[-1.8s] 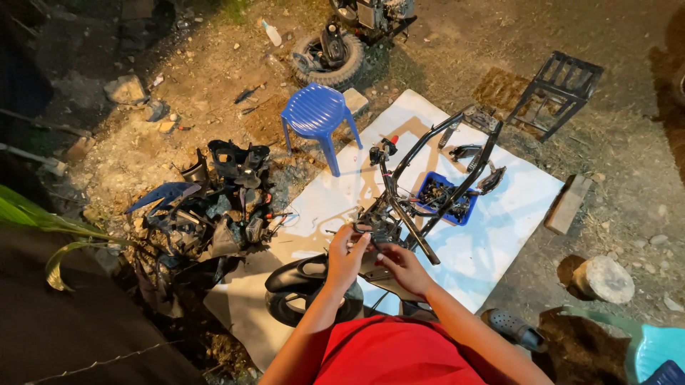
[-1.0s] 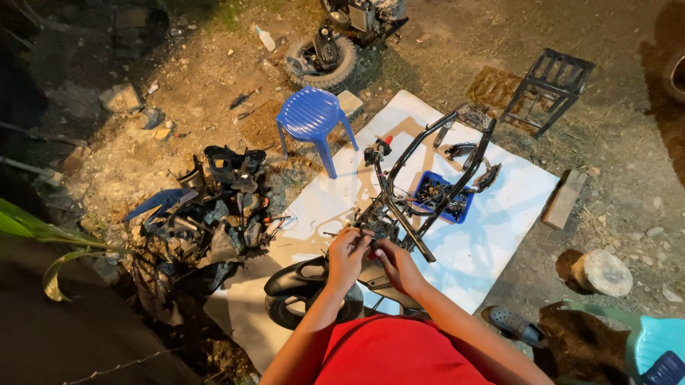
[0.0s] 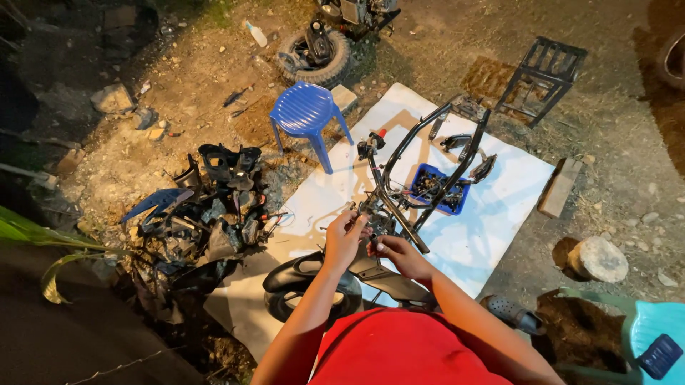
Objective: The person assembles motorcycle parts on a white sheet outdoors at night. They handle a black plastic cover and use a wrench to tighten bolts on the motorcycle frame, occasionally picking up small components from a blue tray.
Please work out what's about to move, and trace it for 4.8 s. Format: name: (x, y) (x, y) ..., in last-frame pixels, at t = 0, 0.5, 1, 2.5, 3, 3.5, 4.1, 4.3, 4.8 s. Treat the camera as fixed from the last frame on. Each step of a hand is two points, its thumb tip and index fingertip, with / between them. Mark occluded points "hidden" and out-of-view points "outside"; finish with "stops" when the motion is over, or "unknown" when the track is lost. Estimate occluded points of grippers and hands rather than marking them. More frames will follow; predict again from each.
small black metal lever-like part: (353, 218) (349, 215) (348, 216) (342, 216) (347, 218) (336, 227) (337, 223) (337, 220) (342, 217)
left hand: (363, 217)/(366, 220) (359, 213)/(362, 217) (357, 214)/(360, 218) (348, 216)/(354, 215) (341, 215)/(349, 218) (328, 222)/(331, 224) (331, 218)/(334, 222) (337, 215)/(343, 218) (345, 214)/(352, 217)
right hand: (378, 244)/(370, 251) (376, 249)/(372, 250) (379, 264)/(374, 261) (369, 254)/(367, 255) (366, 251)/(369, 257) (357, 253)/(358, 257) (363, 252)/(364, 257) (366, 253)/(365, 257) (367, 270)/(366, 257)

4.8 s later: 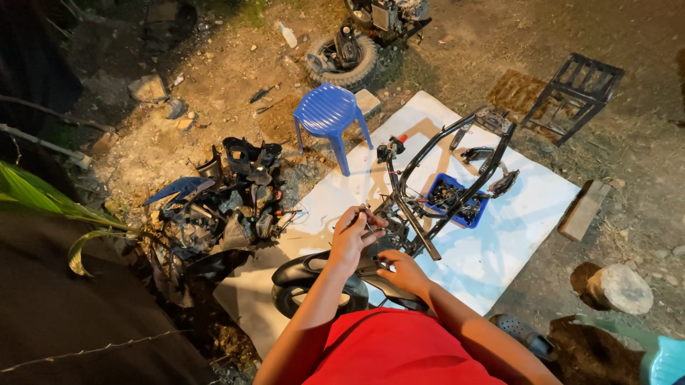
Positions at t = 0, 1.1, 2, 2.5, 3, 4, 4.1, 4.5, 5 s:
small black metal lever-like part: (359, 216) (361, 218) (366, 218) (372, 215) (386, 229) (417, 243) stops
left hand: (362, 213)/(369, 216) (370, 217)/(379, 217) (373, 215)/(381, 216) (372, 214)/(382, 205) (392, 244)/(388, 233) (423, 248)/(424, 253) (423, 250)/(421, 251) (420, 250)/(418, 254) (423, 244)/(409, 260)
right hand: (378, 272)/(379, 259) (371, 246)/(372, 243) (375, 239)/(368, 232) (376, 224)/(369, 226) (385, 217)/(381, 223) (420, 236)/(434, 253) (422, 236)/(436, 254) (450, 226)/(456, 247) (446, 242)/(443, 235)

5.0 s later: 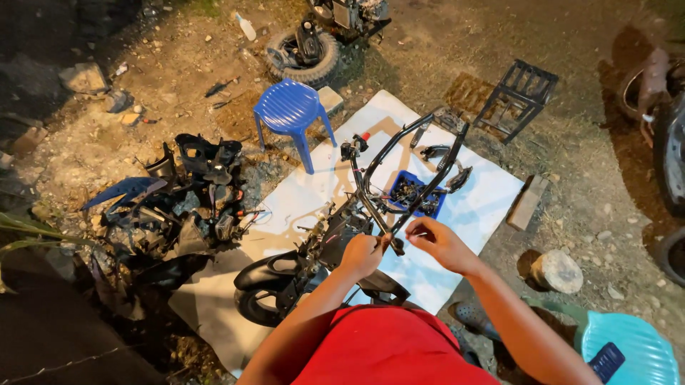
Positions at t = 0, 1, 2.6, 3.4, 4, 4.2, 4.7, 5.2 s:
small black metal lever-like part: (385, 241) (398, 248) (384, 312) (397, 257) (396, 259) (395, 259) (401, 262) (400, 265)
left hand: (391, 237)/(377, 254) (395, 261)/(396, 262) (376, 299)/(350, 308) (390, 262)/(388, 256) (397, 261)/(394, 254) (397, 262)/(395, 256) (402, 267)/(406, 258) (399, 265)/(404, 260)
right hand: (414, 235)/(410, 229) (404, 254)/(405, 250) (396, 313)/(401, 319) (415, 260)/(408, 255) (412, 264)/(407, 260) (408, 266)/(407, 259) (414, 272)/(407, 262) (408, 272)/(403, 260)

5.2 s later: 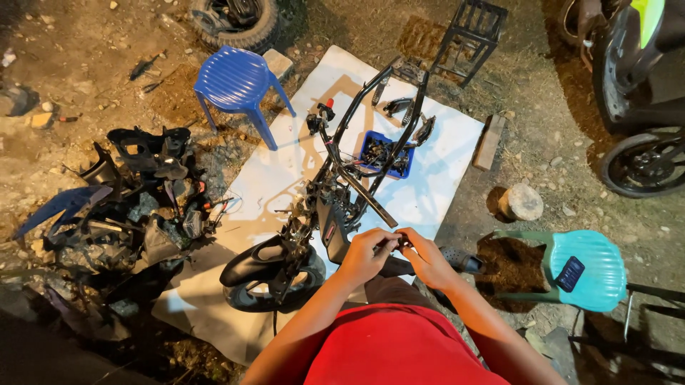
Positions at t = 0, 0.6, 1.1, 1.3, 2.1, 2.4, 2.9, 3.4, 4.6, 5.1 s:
small black metal lever-like part: (394, 242) (389, 236) (395, 233) (397, 234) (385, 222) (371, 213) (361, 212) (365, 228) (363, 231) (367, 234)
left hand: (394, 242)/(398, 237) (384, 241)/(384, 235) (388, 242)/(384, 236) (394, 243)/(390, 236) (386, 230)/(388, 230) (377, 214)/(381, 213) (365, 210)/(365, 211) (371, 224)/(366, 225) (368, 228)/(365, 230) (373, 234)/(371, 233)
right hand: (403, 247)/(395, 236) (396, 241)/(398, 232) (404, 238)/(402, 226) (405, 239)/(403, 227) (412, 238)/(410, 230) (386, 248)/(382, 237) (382, 238)/(378, 240) (379, 234)/(375, 238) (376, 240)/(376, 244) (375, 240)/(375, 242)

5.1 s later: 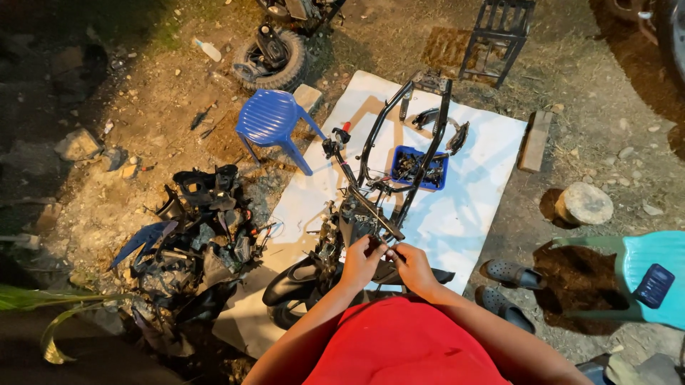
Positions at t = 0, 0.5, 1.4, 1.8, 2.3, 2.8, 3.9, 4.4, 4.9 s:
small black metal lever-like part: (380, 247) (376, 242) (369, 237) (371, 237) (367, 232) (370, 235) (378, 243) (383, 246) (377, 243)
left hand: (385, 246)/(384, 246) (382, 243)/(382, 235) (377, 237)/(376, 232) (378, 235)/(379, 233) (364, 219)/(370, 216) (348, 217)/(367, 210) (381, 241)/(382, 232) (389, 248)/(388, 240) (379, 241)/(381, 236)

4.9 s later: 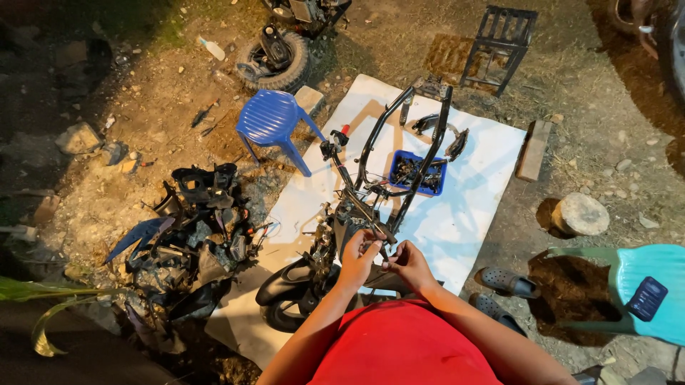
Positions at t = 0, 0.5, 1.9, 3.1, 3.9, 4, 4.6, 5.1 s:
small black metal lever-like part: (377, 245) (375, 243) (375, 245) (350, 237) (349, 236) (349, 236) (351, 240) (349, 250)
left hand: (378, 242)/(380, 237) (376, 242)/(381, 238) (378, 247)/(378, 239) (354, 231)/(355, 229) (346, 224)/(350, 227) (346, 224)/(350, 227) (350, 229)/(354, 232) (350, 240)/(355, 239)
right hand: (386, 261)/(398, 254) (388, 259)/(399, 254) (385, 260)/(398, 254) (381, 262)/(384, 258) (385, 261)/(384, 259) (386, 260)/(385, 259) (405, 244)/(393, 244) (433, 237)/(405, 232)

